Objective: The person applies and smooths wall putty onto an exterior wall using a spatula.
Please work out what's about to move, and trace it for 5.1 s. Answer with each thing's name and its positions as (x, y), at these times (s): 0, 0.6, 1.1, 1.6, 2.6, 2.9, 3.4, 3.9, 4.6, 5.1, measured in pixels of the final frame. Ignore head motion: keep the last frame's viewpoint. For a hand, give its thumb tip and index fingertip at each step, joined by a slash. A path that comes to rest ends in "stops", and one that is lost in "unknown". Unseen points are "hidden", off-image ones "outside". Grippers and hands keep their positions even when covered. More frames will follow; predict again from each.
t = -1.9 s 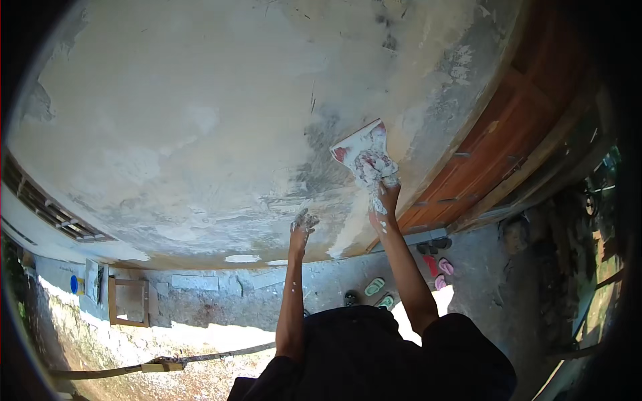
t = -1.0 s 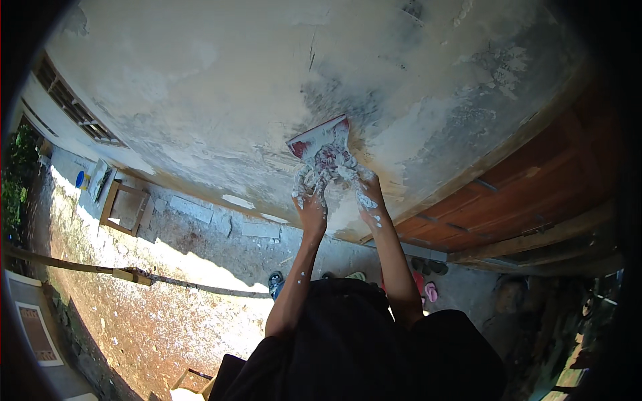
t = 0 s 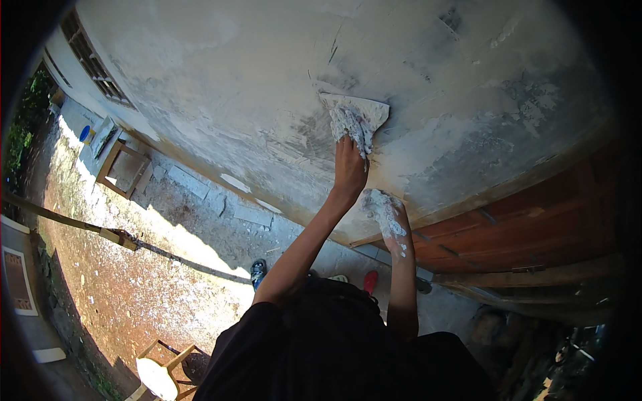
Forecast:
wide red putty spatula: (354, 115) (302, 94) (298, 125) (391, 148) (359, 51) (435, 143) (384, 61) (438, 5) (446, 38) (381, 122)
left hand: (359, 156)/(361, 137) (314, 138)/(310, 119) (315, 163)/(315, 150) (393, 191)/(390, 179) (386, 101)/(381, 93) (432, 195)/(433, 181) (401, 119)/(395, 97) (409, 67)/(422, 33) (425, 97)/(433, 77) (372, 167)/(375, 159)
right hand: (380, 197)/(371, 193) (418, 194)/(412, 188) (428, 193)/(422, 188) (431, 197)/(425, 192) (435, 215)/(430, 210) (437, 222)/(432, 217) (424, 226)/(418, 222) (445, 206)/(446, 197) (480, 173)/(490, 160) (487, 140)/(520, 129)

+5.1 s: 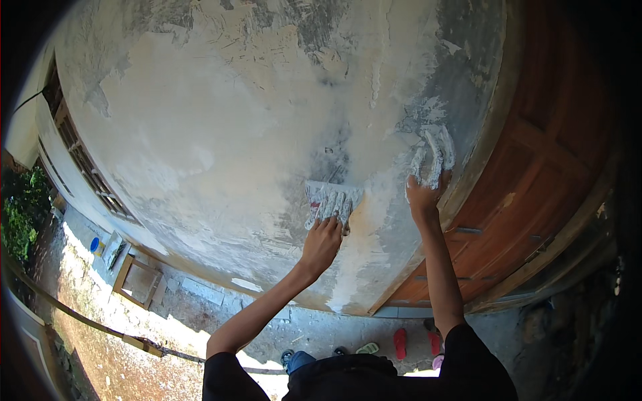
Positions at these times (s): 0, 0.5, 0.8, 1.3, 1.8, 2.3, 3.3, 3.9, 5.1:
wide red putty spatula: (332, 199) (282, 75) (314, 187) (284, 56) (292, 116) (320, 224) (268, 133) (317, 159) (341, 193)
left hand: (337, 236)/(337, 229) (296, 123)/(293, 108) (318, 223)/(319, 212) (303, 94)/(303, 80) (302, 163)/(304, 150) (323, 258)/(323, 247) (285, 177)/(286, 162) (325, 208)/(328, 192) (346, 228)/(345, 226)
right hand: (416, 173)/(434, 148) (407, 146)/(419, 117) (416, 140)/(423, 120) (419, 142)/(423, 119) (412, 142)/(427, 121) (413, 148)/(435, 134) (421, 145)/(424, 121) (420, 150)/(428, 125) (427, 139)/(426, 121)

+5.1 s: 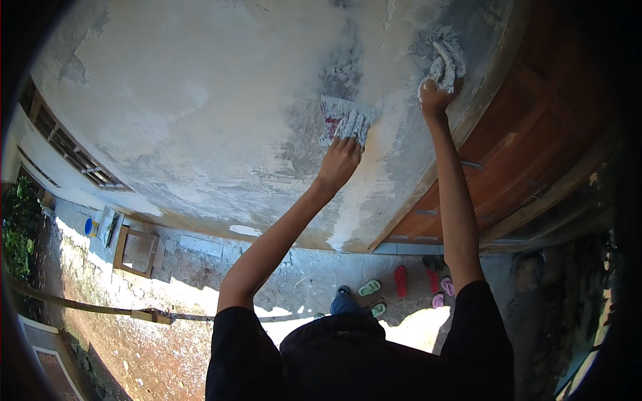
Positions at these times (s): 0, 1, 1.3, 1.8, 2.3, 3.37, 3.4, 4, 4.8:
wide red putty spatula: (347, 118) (322, 119) (328, 130) (301, 167) (346, 114) (342, 116) (344, 121) (286, 159) (257, 187)
left hand: (354, 153)/(353, 152) (313, 142)/(307, 138) (324, 150)/(318, 148) (301, 189)/(296, 184) (349, 144)/(346, 126) (347, 146)/(345, 135) (347, 151)/(345, 141) (304, 184)/(298, 175) (269, 192)/(271, 193)

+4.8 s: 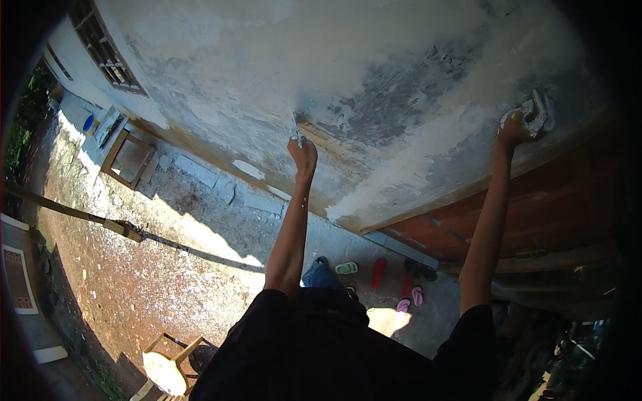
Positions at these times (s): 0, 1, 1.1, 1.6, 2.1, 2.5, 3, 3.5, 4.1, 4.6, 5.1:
wide red putty spatula: (295, 129) (346, 118) (371, 137) (342, 129) (337, 151) (337, 147) (349, 164) (396, 130) (391, 102) (393, 100) (346, 146)
left hand: (306, 140)/(307, 142) (360, 141)/(359, 133) (377, 158)/(378, 151) (363, 141)/(360, 137) (348, 162)/(347, 164) (348, 159)/(345, 160) (350, 168)/(349, 166) (395, 133)/(400, 130) (399, 139)/(396, 128) (391, 148)/(391, 133) (347, 169)/(347, 163)
right hand: (529, 104)/(537, 94) (531, 107)/(537, 97) (532, 105)/(535, 96) (530, 109)/(538, 101) (528, 117)/(539, 116) (522, 116)/(534, 120) (524, 120)/(533, 123) (526, 119)/(534, 120) (513, 119)/(525, 123) (514, 117)/(526, 119) (518, 117)/(530, 118)

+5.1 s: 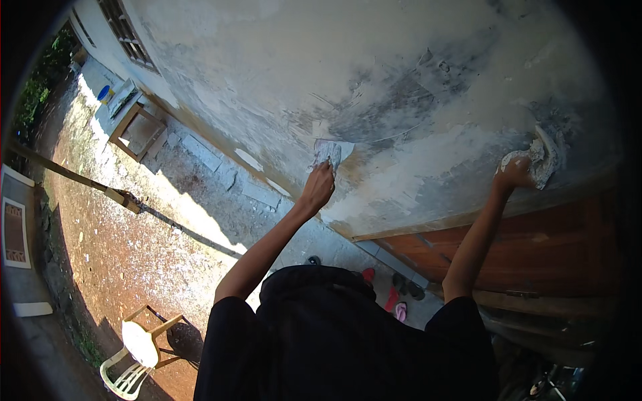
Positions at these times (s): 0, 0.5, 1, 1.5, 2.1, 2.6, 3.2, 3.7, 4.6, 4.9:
wide red putty spatula: (331, 153) (371, 131) (360, 112) (310, 131) (331, 133) (352, 146) (403, 150) (427, 171) (351, 97) (375, 95)
left hand: (329, 177)/(330, 172) (391, 158)/(388, 154) (379, 145)/(377, 132) (327, 148)/(326, 149) (348, 156)/(349, 154) (358, 176)/(362, 164) (404, 195)/(406, 176) (431, 210)/(435, 190) (339, 111)/(339, 99) (397, 132)/(393, 132)

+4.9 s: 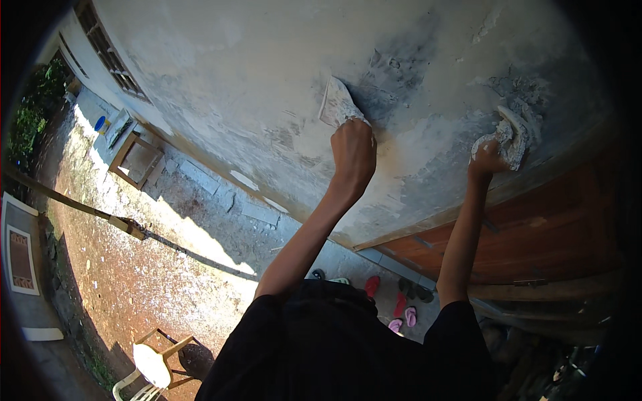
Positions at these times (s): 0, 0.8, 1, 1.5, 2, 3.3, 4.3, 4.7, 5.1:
wide red putty spatula: (340, 105) (388, 156) (303, 163) (363, 155) (342, 142) (345, 151) (265, 139) (361, 182) (298, 153)
left hand: (366, 137)/(362, 138) (403, 193)/(396, 191) (312, 182)/(311, 181) (373, 175)/(371, 172) (359, 157)/(358, 157) (355, 179)/(354, 175) (276, 153)/(276, 155) (358, 202)/(358, 194) (311, 166)/(310, 166)

